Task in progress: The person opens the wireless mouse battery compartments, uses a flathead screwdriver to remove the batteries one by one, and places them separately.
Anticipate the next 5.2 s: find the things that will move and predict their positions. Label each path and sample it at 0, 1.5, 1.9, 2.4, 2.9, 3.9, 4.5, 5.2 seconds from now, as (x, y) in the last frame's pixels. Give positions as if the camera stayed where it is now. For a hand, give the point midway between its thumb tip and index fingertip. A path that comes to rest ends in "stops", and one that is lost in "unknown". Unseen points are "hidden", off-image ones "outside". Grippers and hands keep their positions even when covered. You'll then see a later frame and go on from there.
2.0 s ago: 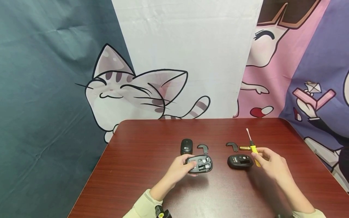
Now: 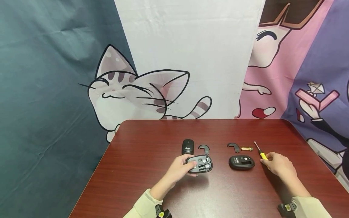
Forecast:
black and silver battery: (204, 167) (207, 165) (208, 166) (208, 167) (209, 166) (209, 167) (210, 168) (212, 166)
right hand: (266, 160) (252, 154) (243, 156) (234, 159) (224, 163) (216, 169) (214, 171) (218, 169)

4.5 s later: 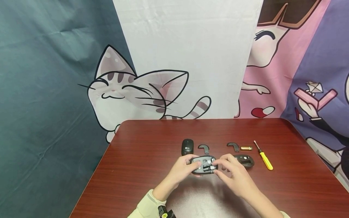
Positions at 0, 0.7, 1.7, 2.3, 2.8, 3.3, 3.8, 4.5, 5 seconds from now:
black and silver battery: (209, 168) (211, 166) (218, 150) stops
right hand: (214, 171) (217, 168) (223, 152) (222, 148) (221, 147) stops

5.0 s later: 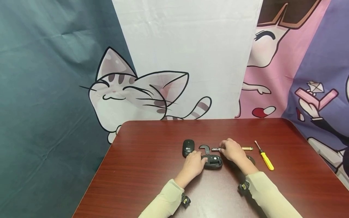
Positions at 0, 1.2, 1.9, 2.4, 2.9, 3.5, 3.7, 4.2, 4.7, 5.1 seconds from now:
black wireless mouse: (188, 148) (188, 148) (188, 148) (188, 148) (187, 148) (187, 146) (188, 143) (191, 141) (197, 148) (201, 155)
black L-shaped battery cover: hidden hidden hidden hidden hidden hidden hidden hidden (199, 138) (203, 145)
left hand: (204, 157) (184, 148) (184, 148) (184, 149) (185, 149) (185, 145) (185, 144) (188, 141) (193, 144) (197, 150)
right hand: (220, 149) (196, 148) (191, 150) (190, 151) (190, 150) (190, 146) (190, 144) (193, 141) (200, 143) (203, 149)

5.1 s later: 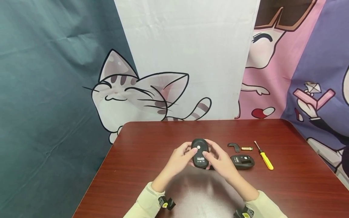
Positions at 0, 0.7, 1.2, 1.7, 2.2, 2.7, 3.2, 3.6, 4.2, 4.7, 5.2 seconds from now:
black wireless mouse: (200, 153) (203, 159) (204, 161) (205, 161) (205, 160) (204, 160) (203, 161) (201, 160) (195, 163) (188, 164) (184, 164)
black L-shaped battery cover: (202, 144) (205, 148) (206, 149) (207, 149) (207, 148) (205, 148) (204, 148) (202, 148) (197, 141) (190, 139) (186, 142)
blue battery: hidden hidden hidden hidden hidden hidden hidden hidden (199, 158) (192, 160) (187, 159)
left hand: (197, 148) (199, 151) (200, 152) (204, 156) (204, 155) (203, 156) (202, 157) (200, 157) (194, 159) (187, 160) (183, 160)
right hand: (202, 147) (205, 154) (206, 155) (208, 154) (208, 153) (208, 147) (206, 149) (203, 149) (198, 141) (192, 139) (186, 142)

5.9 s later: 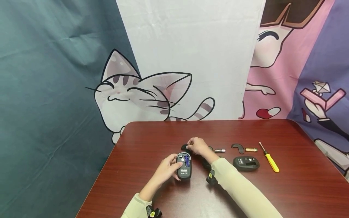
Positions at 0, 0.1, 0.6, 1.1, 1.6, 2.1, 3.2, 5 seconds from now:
black wireless mouse: (184, 165) (184, 165) (182, 166) (184, 164) (189, 162) (196, 160) (204, 158) (208, 157)
blue battery: (187, 161) (187, 161) (186, 161) (187, 160) (193, 158) (200, 158) (208, 160) (213, 161)
left hand: (182, 161) (182, 161) (181, 162) (183, 159) (188, 155) (195, 155) (204, 152) (205, 153)
right hand: (187, 148) (187, 148) (188, 149) (192, 144) (203, 138) (222, 138) (253, 145) (272, 162)

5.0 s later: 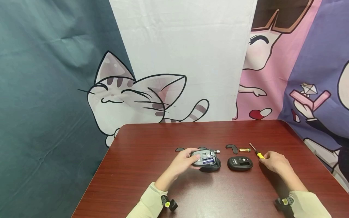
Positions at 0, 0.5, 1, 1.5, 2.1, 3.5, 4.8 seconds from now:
yellow-handled screwdriver: (260, 156) (259, 145) (253, 144) (247, 148) (236, 156) (234, 155) (235, 148)
right hand: (265, 161) (262, 146) (258, 144) (253, 146) (239, 155) (241, 153) (243, 149)

